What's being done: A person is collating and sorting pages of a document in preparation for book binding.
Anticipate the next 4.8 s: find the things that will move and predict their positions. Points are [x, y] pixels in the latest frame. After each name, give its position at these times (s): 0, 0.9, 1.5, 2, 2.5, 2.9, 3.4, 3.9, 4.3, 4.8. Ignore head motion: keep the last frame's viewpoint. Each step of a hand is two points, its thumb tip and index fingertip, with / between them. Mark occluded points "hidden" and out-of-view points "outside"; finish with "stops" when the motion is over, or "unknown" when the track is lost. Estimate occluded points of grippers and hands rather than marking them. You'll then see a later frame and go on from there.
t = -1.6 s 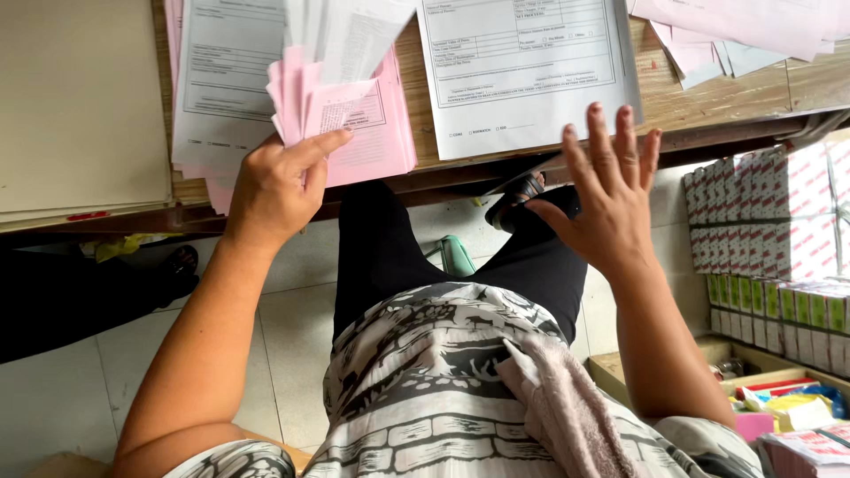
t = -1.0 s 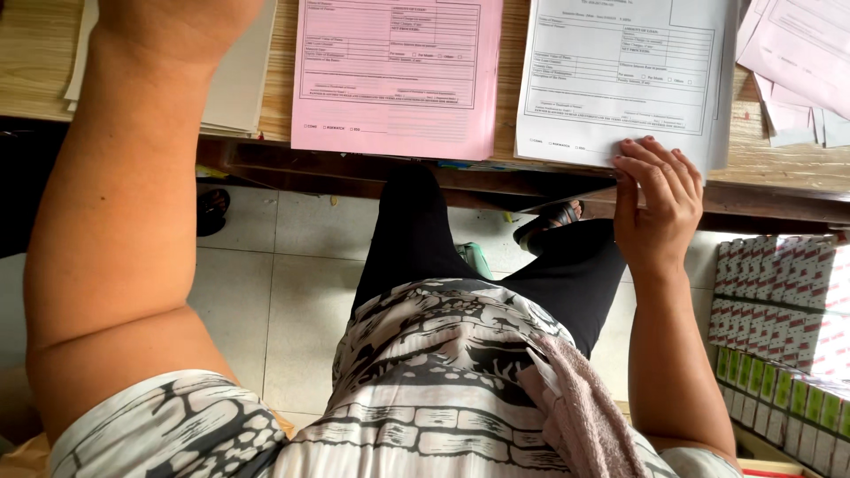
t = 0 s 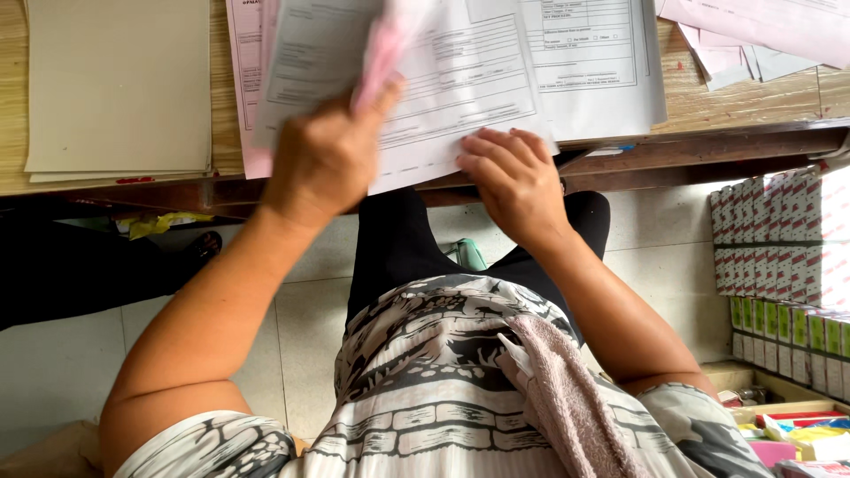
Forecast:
bundle of collated pink and white forms: [345, 60] [342, 56] [422, 79] [345, 63] [342, 67] [391, 75] [337, 66] [318, 73] [404, 86] [338, 75]
white printed form: [598, 60] [551, 62] hidden hidden hidden hidden hidden hidden hidden hidden
white printed form: hidden hidden [606, 56] [606, 56] [577, 65] [470, 117] hidden hidden hidden hidden
white printed form: hidden hidden hidden hidden hidden [547, 67] [547, 67] [528, 76] hidden hidden
left hand: [370, 100]/[401, 62] [351, 152]/[348, 150] [450, 182]/[462, 138] [353, 158]/[353, 132] [367, 152]/[359, 143] [426, 134]/[432, 106] [343, 88]/[388, 83] [358, 147]/[346, 139] [447, 178]/[447, 151] [368, 161]/[362, 150]
right hand: [481, 160]/[465, 160] [575, 146]/[568, 134] [509, 161]/[501, 147] [567, 148]/[579, 113] [593, 138]/[580, 126] [512, 161]/[499, 154] [571, 151]/[578, 122] [567, 140]/[555, 130] [502, 159]/[493, 144] [579, 140]/[568, 126]

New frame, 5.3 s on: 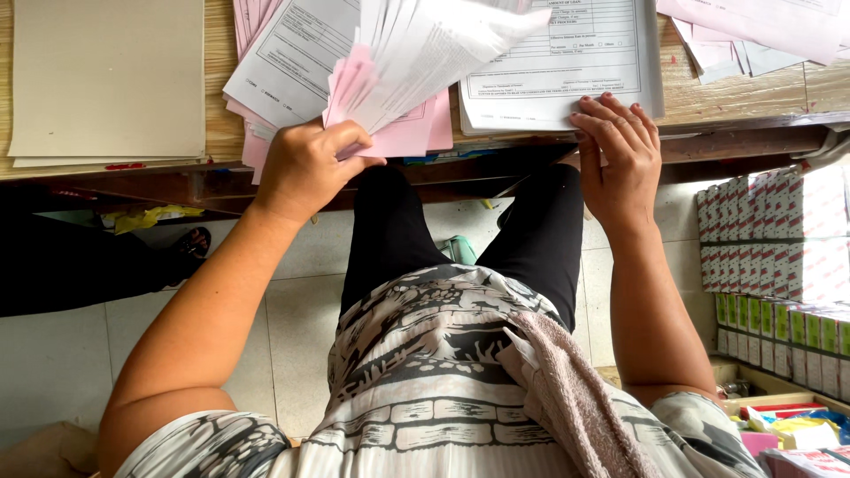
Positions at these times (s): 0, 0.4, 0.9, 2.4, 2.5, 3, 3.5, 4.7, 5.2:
bundle of collated pink and white forms: [372, 60] [370, 59] [385, 36] [362, 75] [347, 67] [401, 66] [360, 64] [345, 57] [327, 64]
white printed form: [560, 60] [469, 96] hidden hidden hidden hidden hidden hidden hidden
white printed form: hidden hidden hidden [575, 59] [559, 64] [507, 99] hidden hidden hidden
left hand: [369, 146]/[362, 143] [410, 101]/[416, 73] [384, 76]/[433, 68] [383, 152]/[373, 155] [372, 140]/[370, 134] [435, 146]/[446, 111] [390, 102]/[391, 72] [349, 86]/[419, 70] [366, 136]/[357, 130]
right hand: [580, 128]/[572, 120] [514, 155]/[503, 149] [566, 142]/[589, 98] [587, 132]/[576, 129] [588, 134]/[576, 130] [499, 156]/[492, 151] [577, 138]/[578, 114] [560, 143]/[573, 101] [584, 128]/[569, 124]

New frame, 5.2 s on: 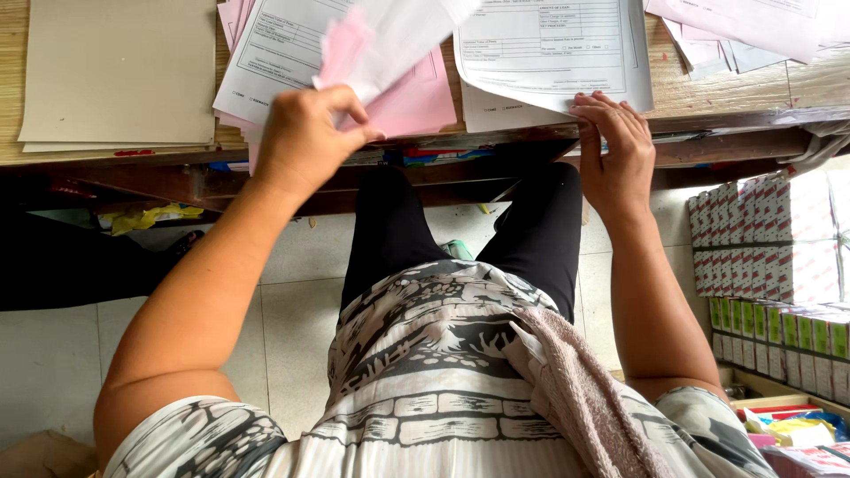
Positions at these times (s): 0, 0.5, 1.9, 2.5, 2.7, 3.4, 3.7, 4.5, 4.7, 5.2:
bundle of collated pink and white forms: [339, 53] [423, 63] [370, 50] [338, 58] [364, 65] [364, 54] [320, 54] [378, 78] [362, 62] [297, 67]
white printed form: hidden hidden [546, 58] [546, 58] [549, 55] [542, 43] [489, 63] hidden hidden hidden
white printed form: hidden hidden hidden hidden hidden hidden [552, 52] [552, 52] [511, 56] [459, 66]
left hand: [373, 124]/[365, 118] [446, 154]/[455, 121] [395, 75]/[432, 51] [351, 105]/[355, 115] [364, 120]/[362, 129] [359, 115]/[358, 100] [364, 58]/[372, 41] [392, 143]/[384, 126] [369, 123]/[366, 133] [356, 70]/[360, 52]
right hand: [583, 118]/[569, 114] [516, 139]/[519, 120] [548, 132]/[571, 86] [570, 127]/[565, 111] [564, 126]/[555, 115] [576, 118]/[563, 110] [528, 136]/[513, 128] [573, 131]/[565, 124] [572, 124]/[562, 122] [533, 131]/[516, 122]

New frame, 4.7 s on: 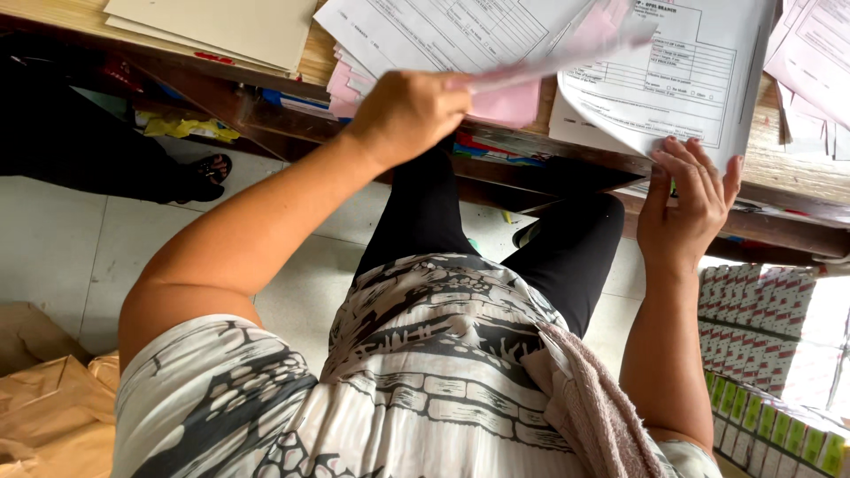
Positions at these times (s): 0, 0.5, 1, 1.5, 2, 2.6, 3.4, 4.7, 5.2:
bundle of collated pink and white forms: [478, 37] [419, 23] [520, 39] [453, 42] [445, 32] [425, 32] [397, 43] [407, 28] [529, 78]
white printed form: [661, 77] [612, 71] hidden hidden hidden hidden hidden hidden hidden
white printed form: hidden hidden [660, 95] [660, 95] [663, 96] [652, 110] [622, 130] [633, 117] [587, 150]
left hand: [462, 101]/[456, 110] [476, 44]/[488, 26] [499, 73]/[568, 57] [459, 118]/[459, 118] [473, 99]/[440, 90] [434, 46]/outside [386, 76]/[383, 45] [415, 57]/[427, 30] [499, 154]/[518, 123]
right hand: [662, 163]/[651, 158] [621, 158]/[609, 144] [622, 158]/[660, 128] [666, 164]/[656, 157] [677, 161]/[663, 152] [643, 169]/[650, 156] [611, 201]/[610, 186] [635, 175]/[622, 167] [639, 146]/[624, 140]

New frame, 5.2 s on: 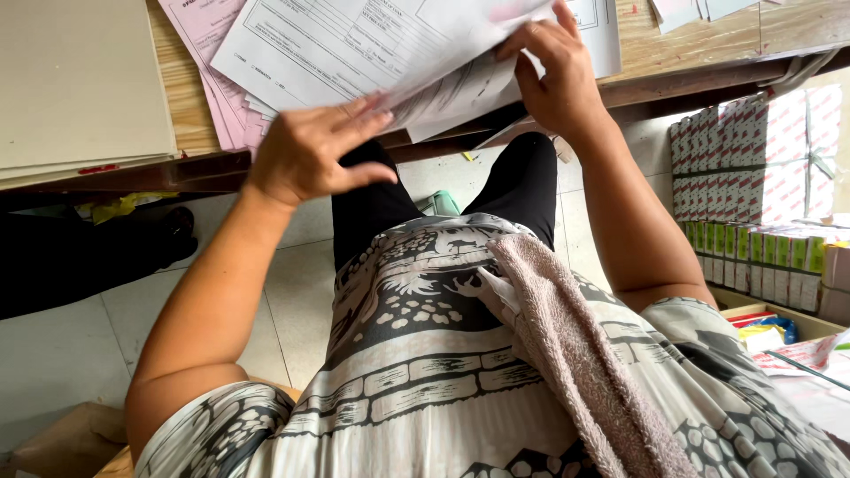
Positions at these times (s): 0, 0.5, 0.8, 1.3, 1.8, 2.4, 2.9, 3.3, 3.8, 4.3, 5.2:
bundle of collated pink and white forms: [379, 46] [299, 79] [251, 98] [253, 87] [282, 58] [307, 26] [289, 75] [265, 70] [236, 73] [237, 84] [234, 85]
white printed form: hidden [466, 69] [497, 63] [504, 65] [416, 121] hidden hidden hidden hidden hidden hidden
white printed form: hidden hidden hidden hidden hidden [518, 39] [518, 39] [513, 45] [568, 18] [508, 34] [541, 27]
right hand: [521, 63]/[502, 65] [492, 117]/[503, 55] [509, 115]/[505, 87] [522, 113]/[518, 87] [518, 103]/[494, 124] [543, 68]/[569, 15] [530, 104]/[526, 82] [543, 97]/[534, 90] [596, 71]/[586, 81] [552, 87]/[553, 84] [552, 82]/[556, 81]

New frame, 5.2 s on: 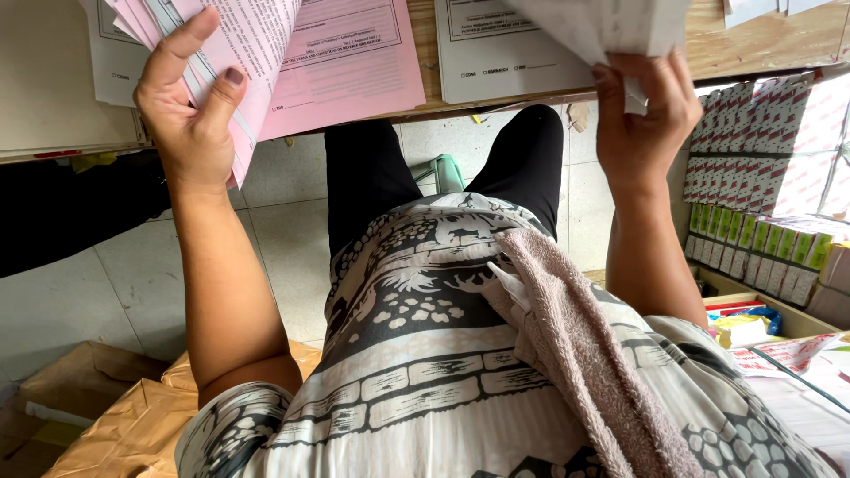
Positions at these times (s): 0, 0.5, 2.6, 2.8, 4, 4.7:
white printed form: [611, 24] [674, 34] [848, 39] [578, 29] [712, 50] [705, 56]
left hand: [239, 63]/[211, 18] [238, 67]/[209, 23] [237, 68]/[214, 32] [236, 71]/[218, 37] stops
right hand: [599, 67]/[604, 67] [682, 45]/[710, 50] [750, 58]/[741, 29] [557, 102]/[558, 84] [753, 46]/[849, 53] [725, 54]/[767, 33]

